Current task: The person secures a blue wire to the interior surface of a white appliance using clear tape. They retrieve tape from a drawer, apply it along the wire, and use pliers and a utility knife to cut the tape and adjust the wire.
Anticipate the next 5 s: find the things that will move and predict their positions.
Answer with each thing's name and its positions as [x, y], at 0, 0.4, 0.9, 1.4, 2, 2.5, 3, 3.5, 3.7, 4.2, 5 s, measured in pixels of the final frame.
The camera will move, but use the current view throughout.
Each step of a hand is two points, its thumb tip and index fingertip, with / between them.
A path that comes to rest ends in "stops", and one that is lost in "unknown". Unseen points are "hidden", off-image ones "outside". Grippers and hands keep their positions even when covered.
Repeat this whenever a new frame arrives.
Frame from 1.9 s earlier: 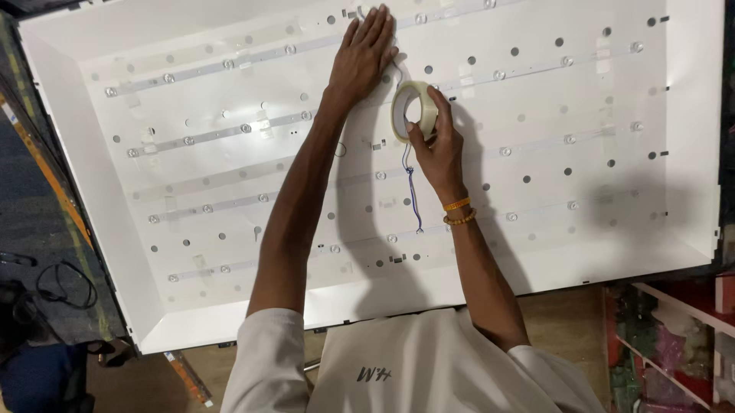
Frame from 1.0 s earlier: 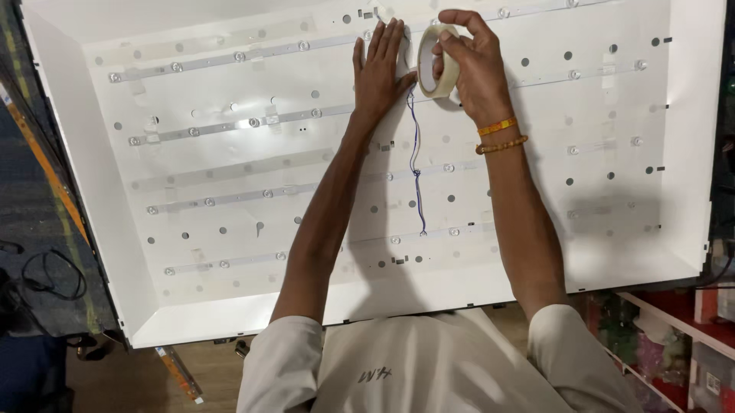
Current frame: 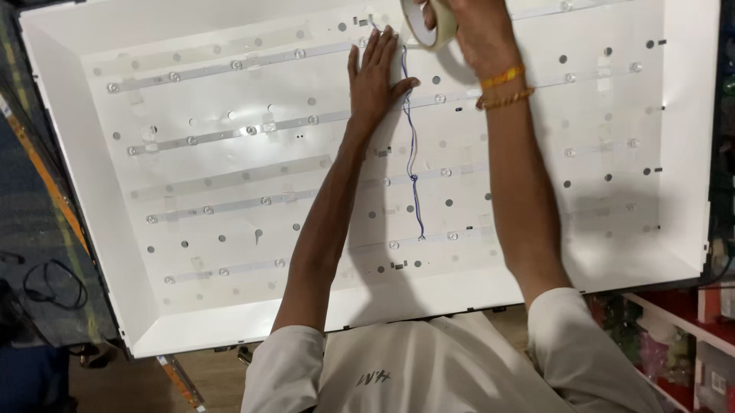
roll of clear tape: [428, 22] [439, 98] [435, 137] [424, 132] [424, 146] [420, 143] [401, 134] [406, 135] stops
blue-handled cutting pliers: hidden hidden hidden hidden outside [717, 42] [644, 54] [462, 61] [463, 55] [447, 61] [446, 55]
left hand: [419, 86]/[392, 38] [383, 74]/[382, 66] [421, 89]/[436, 99] [419, 93]/[436, 103] [416, 108]/[424, 110] [412, 103]/[417, 106] [391, 96]/[400, 98] [399, 95]/[410, 98] [401, 94]/[412, 96] [407, 93]/[418, 98] [402, 89]/[412, 93]
right hand: outside [438, 106]/[452, 57] [437, 170]/[448, 128] outside outside outside [657, 62]/[631, 40] [473, 79]/[456, 52] [467, 70]/[455, 52] [456, 48]/[454, 45] [457, 45]/[455, 40]

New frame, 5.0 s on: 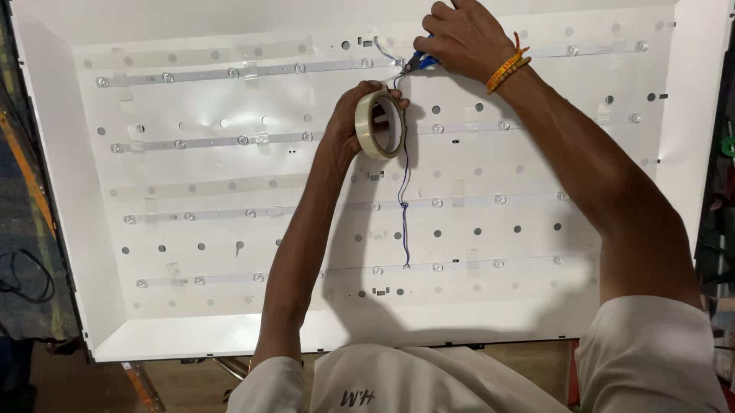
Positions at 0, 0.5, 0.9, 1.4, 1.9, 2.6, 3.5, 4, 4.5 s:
roll of clear tape: [379, 125] [380, 129] [380, 129] [379, 129] [388, 143] [401, 161] [394, 165] [394, 157] [387, 103]
blue-handled cutting pliers: [423, 60] [423, 54] [414, 61] [416, 56] [416, 66] [417, 70] [466, 106] [480, 102] [444, 149]
left hand: [375, 83]/[385, 88] [376, 86]/[384, 92] [377, 85]/[384, 92] [379, 88]/[385, 95] [385, 94]/[393, 107] [400, 118]/[405, 126] [405, 124]/[406, 133] [406, 116]/[408, 127] [405, 63]/[413, 80]
right hand: [433, 51]/[432, 45] [434, 47]/[427, 44] [425, 43]/[429, 46] [429, 43]/[423, 45] [426, 56]/[429, 54] [424, 63]/[423, 59] [455, 121]/[480, 95] [467, 110]/[489, 98] [444, 130]/[430, 129]

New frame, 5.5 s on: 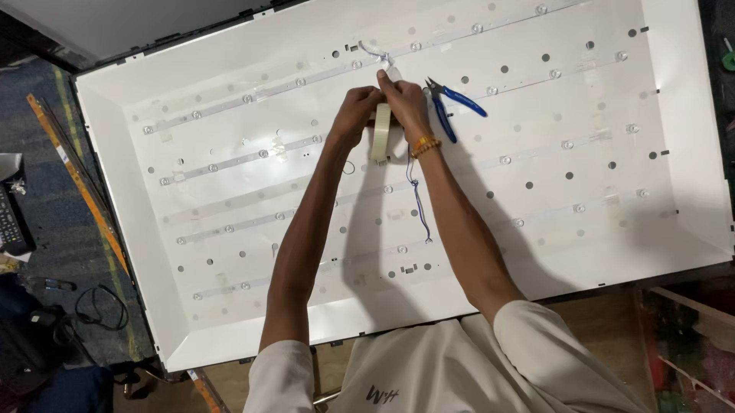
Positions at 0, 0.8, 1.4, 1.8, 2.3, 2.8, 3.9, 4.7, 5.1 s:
roll of clear tape: [381, 132] [387, 146] [383, 147] [387, 145] [383, 145] [383, 141] [387, 140] [391, 196] [386, 226]
blue-handled cutting pliers: [448, 103] [448, 103] [448, 103] [448, 103] [448, 103] [434, 102] [387, 99] [490, 130] [472, 176]
left hand: [380, 90]/[387, 102] [387, 76]/[368, 71] [382, 70]/[368, 72] [385, 69]/[374, 68] [384, 74]/[374, 88] [372, 85]/[368, 82] [370, 80]/[374, 90] [374, 142]/[376, 132] [378, 182]/[381, 174]
right hand: [382, 75]/[389, 103] [386, 80]/[391, 101] [385, 84]/[390, 93] [382, 85]/[391, 98] [385, 102]/[383, 100] [427, 121]/[443, 92] [385, 86]/[387, 90] [482, 131]/[499, 111] [384, 218]/[392, 189]

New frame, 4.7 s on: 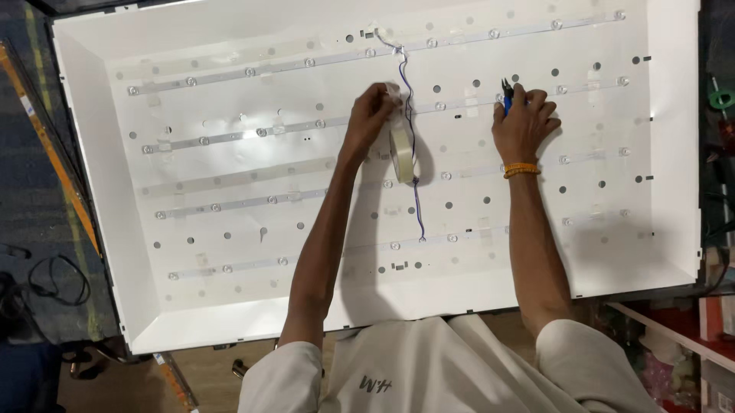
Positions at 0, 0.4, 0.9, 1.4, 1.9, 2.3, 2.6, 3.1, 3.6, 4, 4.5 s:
roll of clear tape: [402, 155] [396, 181] [389, 231] [430, 253] [427, 253] [382, 245] [385, 298] [359, 345] [321, 324] [230, 324] [181, 314]
blue-handled cutting pliers: [509, 101] [501, 130] stops
left hand: [395, 97]/[397, 88] [397, 135]/[400, 128] [385, 198]/[388, 193] [416, 233]/[421, 226] [422, 241]/[420, 230] [392, 248]/[389, 232] [383, 273]/[388, 261] [349, 312]/[351, 309] [298, 297]/[307, 293] [210, 305]/[218, 298] [157, 318]/[168, 309]
right hand: [496, 106]/[515, 88] [395, 174]/[406, 146] [388, 238]/[397, 210] [430, 247]/[432, 229] [427, 239]/[426, 234] [368, 236]/[371, 231] [359, 246]/[363, 241] [329, 282]/[322, 281] [259, 277]/[253, 272] [104, 241]/[110, 236] [21, 241]/outside

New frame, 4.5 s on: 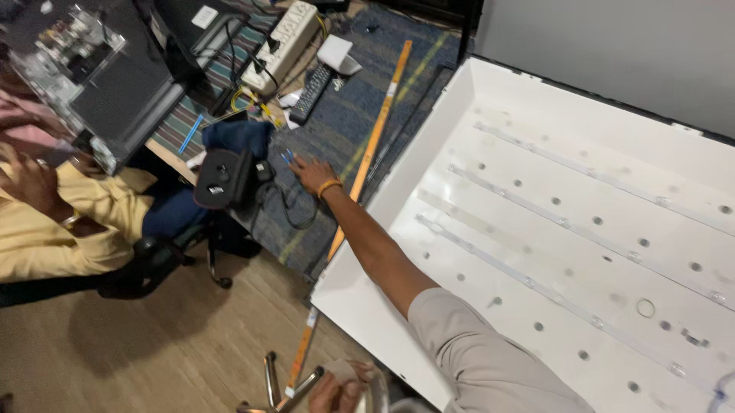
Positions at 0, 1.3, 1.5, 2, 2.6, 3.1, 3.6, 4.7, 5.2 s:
roll of clear tape: [373, 396] outside outside outside outside outside outside outside outside
blue and black thread snips: [289, 158] outside outside outside outside outside outside outside outside
left hand: [355, 377]/[363, 371] outside outside outside outside outside outside outside outside
right hand: [304, 178]/[292, 167] outside outside outside outside outside outside outside outside

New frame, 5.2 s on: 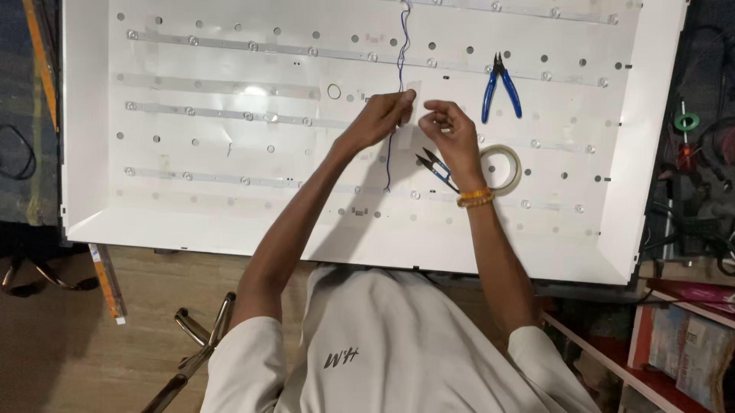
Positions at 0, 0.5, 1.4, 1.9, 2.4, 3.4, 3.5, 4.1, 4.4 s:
short strip of clear tape: [409, 112] [442, 52] [418, 43] [413, 41] [411, 34] [414, 25] [415, 26] [414, 24] [413, 30]
left hand: [411, 92]/[401, 121] [396, 72]/[399, 65] [392, 87]/[411, 61] [407, 84]/[410, 67] [410, 82]/[410, 65] [424, 75]/[411, 73] [423, 74]/[411, 71] [422, 74]/[410, 69] [423, 74]/[413, 63]
right hand: [422, 125]/[426, 112] [433, 58]/[439, 52] [418, 43]/[425, 29] [415, 41]/[419, 38] [412, 37]/[413, 28] [413, 28]/[418, 21] [414, 28]/[419, 21] [414, 23]/[419, 9] [412, 27]/[421, 13]

